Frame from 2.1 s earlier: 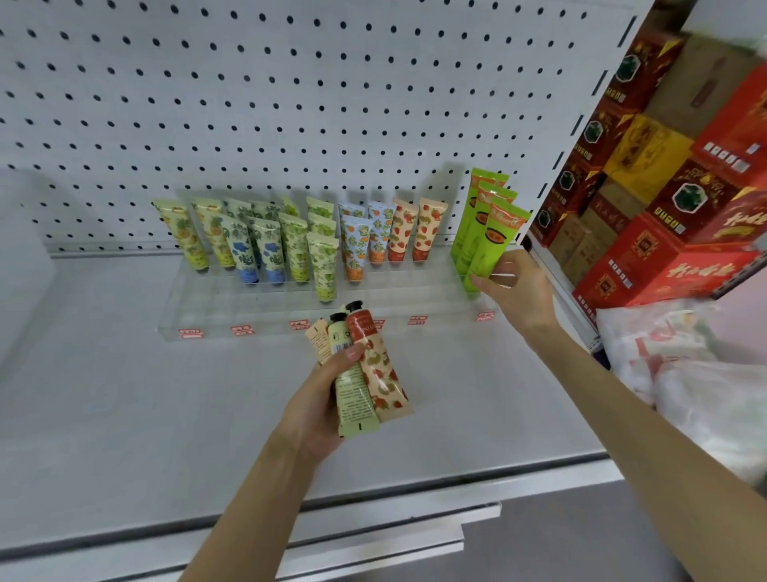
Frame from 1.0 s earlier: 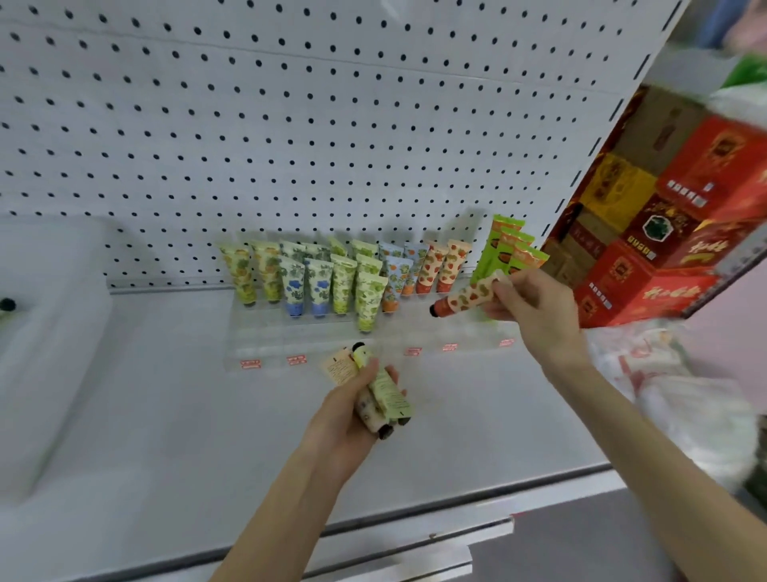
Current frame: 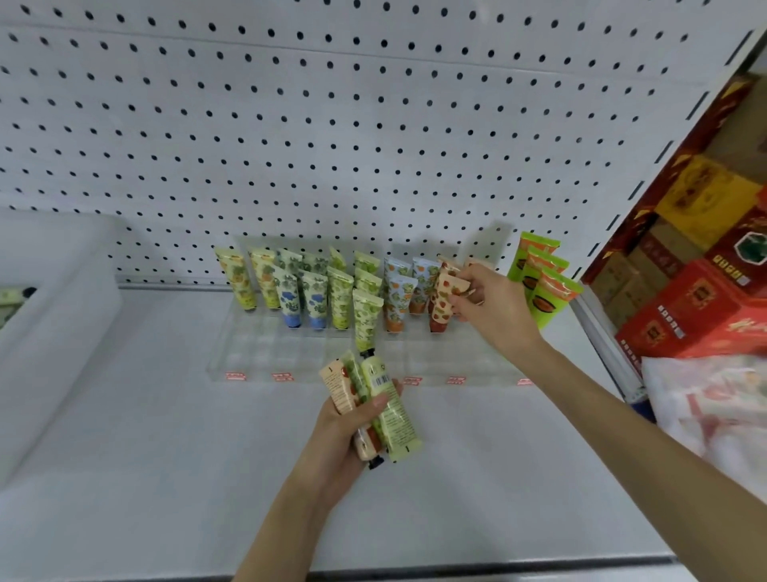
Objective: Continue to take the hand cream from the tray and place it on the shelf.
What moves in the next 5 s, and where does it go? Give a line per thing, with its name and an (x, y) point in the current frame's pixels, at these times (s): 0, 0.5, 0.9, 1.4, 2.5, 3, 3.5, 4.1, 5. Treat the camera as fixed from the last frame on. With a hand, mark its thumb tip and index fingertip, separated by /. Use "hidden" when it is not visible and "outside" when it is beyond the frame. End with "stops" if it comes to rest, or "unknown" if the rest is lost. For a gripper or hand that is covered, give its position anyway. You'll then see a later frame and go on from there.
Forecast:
strawberry hand cream tube with red end: (446, 300) (445, 301) (443, 301) (444, 302) (379, 312) stops
yellow-green pineapple hand cream tube: (391, 408) (388, 408) (389, 407) (388, 407) (312, 414) (222, 399) (216, 317) (238, 294) (248, 291)
green leaf-print hand cream tube: (358, 383) (358, 384) (359, 384) (357, 384) (260, 431) (178, 433) (150, 408) (175, 406) (175, 406)
strawberry hand cream tube with red end: (350, 409) (350, 409) (349, 410) (349, 411) (219, 432) (131, 435) (106, 416) (125, 417) (122, 417)
left hand: (388, 402)/(392, 375) (387, 402)/(389, 375) (387, 402)/(389, 374) (388, 403)/(390, 375) (264, 406)/(271, 389) (185, 414)/(191, 404) (149, 393)/(160, 375) (163, 406)/(174, 389) (166, 409)/(172, 391)
right hand: (451, 297)/(453, 283) (453, 296)/(455, 285) (452, 294)/(453, 285) (451, 298)/(458, 283) (334, 418)/(332, 414) (263, 371)/(259, 373) (240, 283)/(247, 290) (245, 261)/(258, 261) (253, 267)/(263, 265)

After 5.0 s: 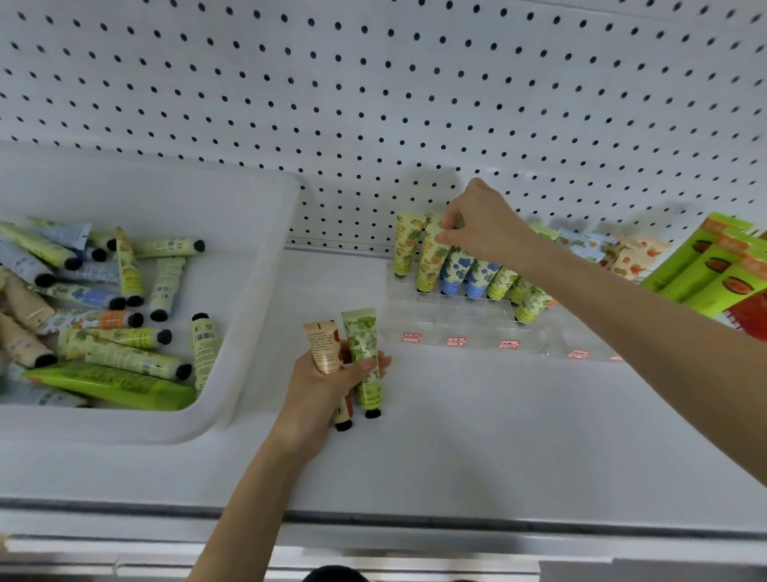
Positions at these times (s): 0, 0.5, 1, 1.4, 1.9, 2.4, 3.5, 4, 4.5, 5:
green leaf-print hand cream tube: (366, 361) (365, 362) (380, 362) (462, 388) (518, 277) (517, 285) (512, 291) stops
strawberry hand cream tube with red end: (330, 367) (329, 368) (339, 373) (421, 390) (415, 379) (406, 368) (431, 376) (597, 362) (721, 295) (679, 279)
left hand: (370, 363)/(372, 347) (370, 363)/(372, 347) (388, 367)/(386, 349) (475, 397)/(472, 384) (423, 355)/(430, 350) (403, 346)/(423, 331) (444, 361)/(447, 348) (599, 369)/(588, 363) (628, 370)/(588, 344) (614, 367)/(569, 346)
right hand: (436, 233)/(443, 231) (438, 234)/(451, 234) (430, 256)/(433, 259) (488, 357)/(496, 358) (536, 252)/(548, 254) (523, 259)/(536, 258) (542, 239)/(545, 244) (618, 336)/(618, 340) (714, 275)/(719, 273) (681, 251)/(695, 252)

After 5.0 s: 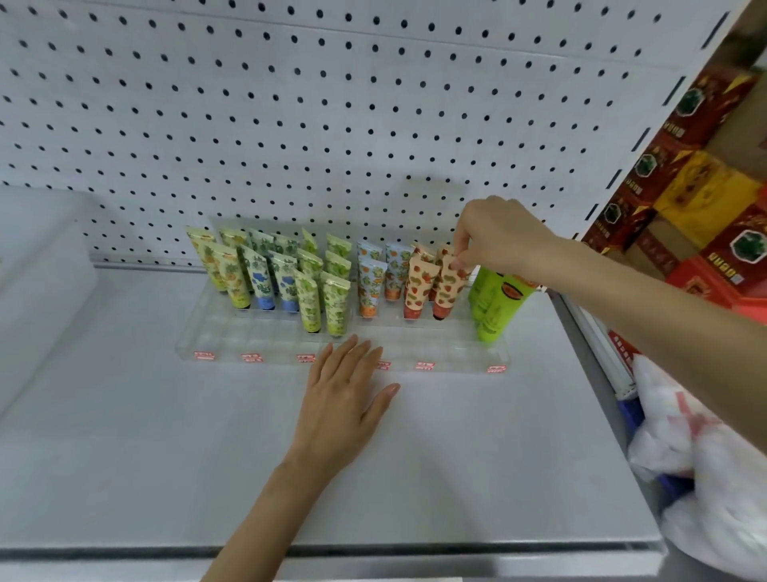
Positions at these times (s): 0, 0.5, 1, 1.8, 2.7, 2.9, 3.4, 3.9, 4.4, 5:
strawberry hand cream tube with red end: (449, 287) (445, 288) (446, 288) (442, 289) (414, 290) (414, 290) hidden hidden hidden hidden
left hand: (391, 377)/(376, 356) (390, 375)/(378, 356) (389, 374)/(379, 356) (388, 383)/(381, 349) outside outside outside outside outside outside
right hand: (458, 258)/(465, 259) (452, 264)/(461, 264) (457, 262)/(465, 264) (462, 273)/(472, 267) (88, 301)/(110, 214) outside outside outside outside outside

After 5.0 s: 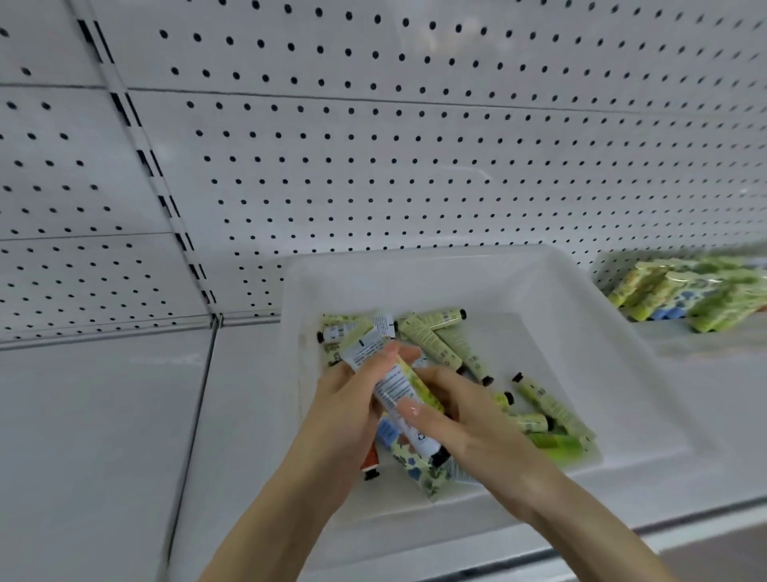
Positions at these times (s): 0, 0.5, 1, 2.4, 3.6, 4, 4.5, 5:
light blue hand cream tube with orange end: (394, 390) (368, 385) (362, 400) (369, 398) (379, 406) (447, 465) outside outside
yellow pineapple hand cream tube: (418, 385) (369, 375) (370, 391) (375, 408) (377, 406) (418, 440) outside outside
yellow-green pineapple hand cream tube: (431, 343) (432, 343) (437, 332) (376, 380) (371, 372) (395, 387) (731, 514) outside
blueberry hand cream tube with blue end: (467, 355) (467, 355) (467, 355) (466, 354) (428, 354) (451, 346) outside outside
left hand: (395, 348)/(421, 355) (358, 341)/(373, 350) (380, 365)/(387, 358) (387, 364)/(390, 353) (391, 357)/(383, 345) (418, 376)/(421, 368) outside outside
right hand: (389, 399)/(389, 377) (436, 338)/(443, 341) (431, 330)/(445, 336) (451, 340)/(466, 339) (430, 342)/(398, 352) (446, 340)/(403, 360) outside outside

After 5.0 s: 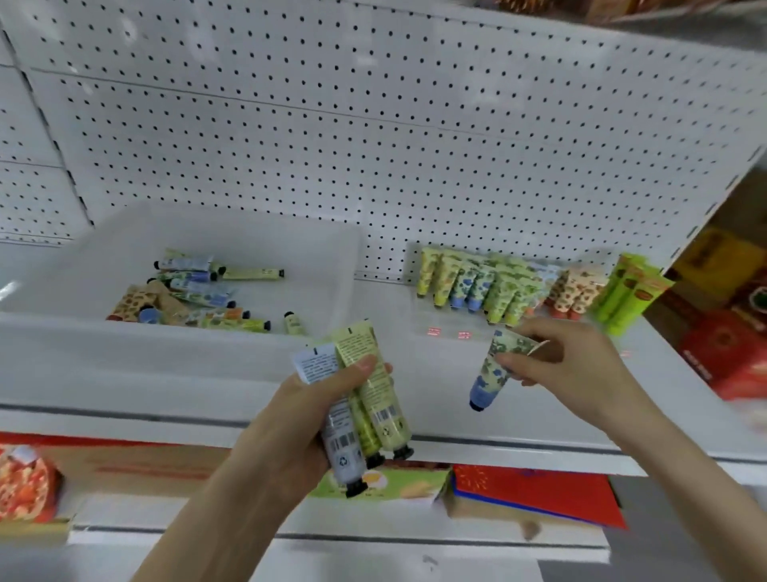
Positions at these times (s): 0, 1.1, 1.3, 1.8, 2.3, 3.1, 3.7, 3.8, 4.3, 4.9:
light blue hand cream tube with orange end: (334, 419) (434, 353) (433, 353) (433, 353) (455, 353) (463, 369) (390, 368) (389, 362) stops
yellow pineapple hand cream tube: (363, 426) (448, 352) (448, 353) (447, 350) (470, 354) (470, 349) (403, 356) (400, 349) stops
yellow-green pineapple hand cream tube: (374, 389) (459, 334) (458, 334) (457, 334) (485, 339) (512, 317) (440, 265) (437, 271) (429, 276) (429, 276)
blueberry hand cream tube with blue end: (499, 367) (483, 285) (480, 286) (481, 293) stops
left hand: (377, 365)/(383, 355) (454, 337)/(461, 325) (454, 338)/(462, 327) (455, 338)/(463, 328) (491, 344)/(492, 333) (491, 341)/(488, 344) (404, 341)/(405, 337) (404, 336)/(404, 331) stops
right hand: (493, 356)/(500, 347) (483, 279)/(490, 281) (479, 276)/(486, 276) (483, 270)/(489, 264) (479, 316)/(485, 326) (510, 302)/(518, 306) (441, 251)/(450, 252) (438, 255)/(446, 255) (430, 262)/(439, 264) (426, 261)/(438, 258)

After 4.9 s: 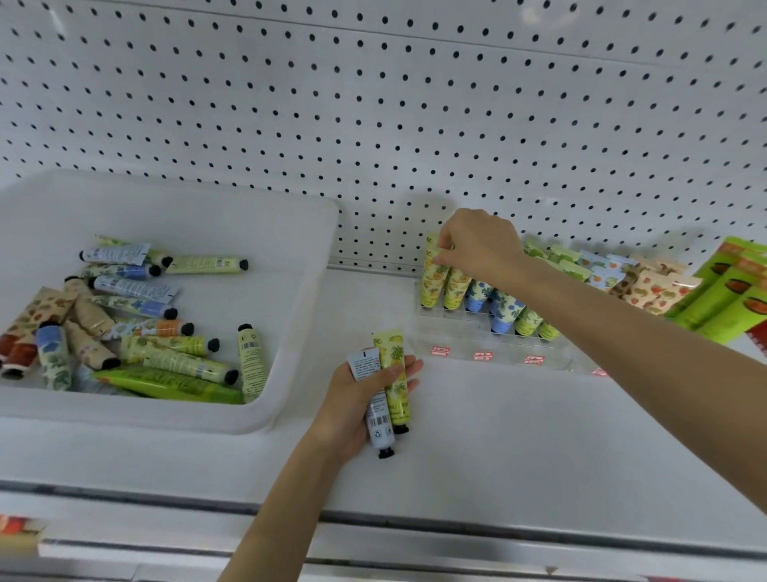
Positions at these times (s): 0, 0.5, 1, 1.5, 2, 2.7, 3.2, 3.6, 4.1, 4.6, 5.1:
light blue hand cream tube with orange end: (374, 402) (372, 400) (421, 419) (383, 414) (386, 398) (389, 397) (389, 398) (479, 380) (579, 379) (670, 290) (663, 281)
yellow pineapple hand cream tube: (394, 382) (395, 379) (453, 393) (459, 316) (447, 285) (437, 293) stops
left hand: (402, 367)/(405, 354) (405, 368)/(407, 352) (459, 389)/(465, 372) (409, 364)/(427, 367) (394, 353)/(412, 340) (406, 355)/(413, 334) (404, 355)/(414, 334) (485, 350)/(494, 342) (541, 339)/(537, 310) (559, 378)/(540, 353) (600, 383)/(567, 359)
right hand: (433, 253)/(451, 247) (436, 246)/(446, 248) (454, 341)/(458, 355) (472, 290)/(487, 303) (454, 266)/(470, 276) (436, 284)/(443, 270) (454, 275)/(466, 269) (498, 403)/(499, 403) (562, 398)/(577, 406) (657, 292)/(661, 320) (656, 270)/(707, 278)

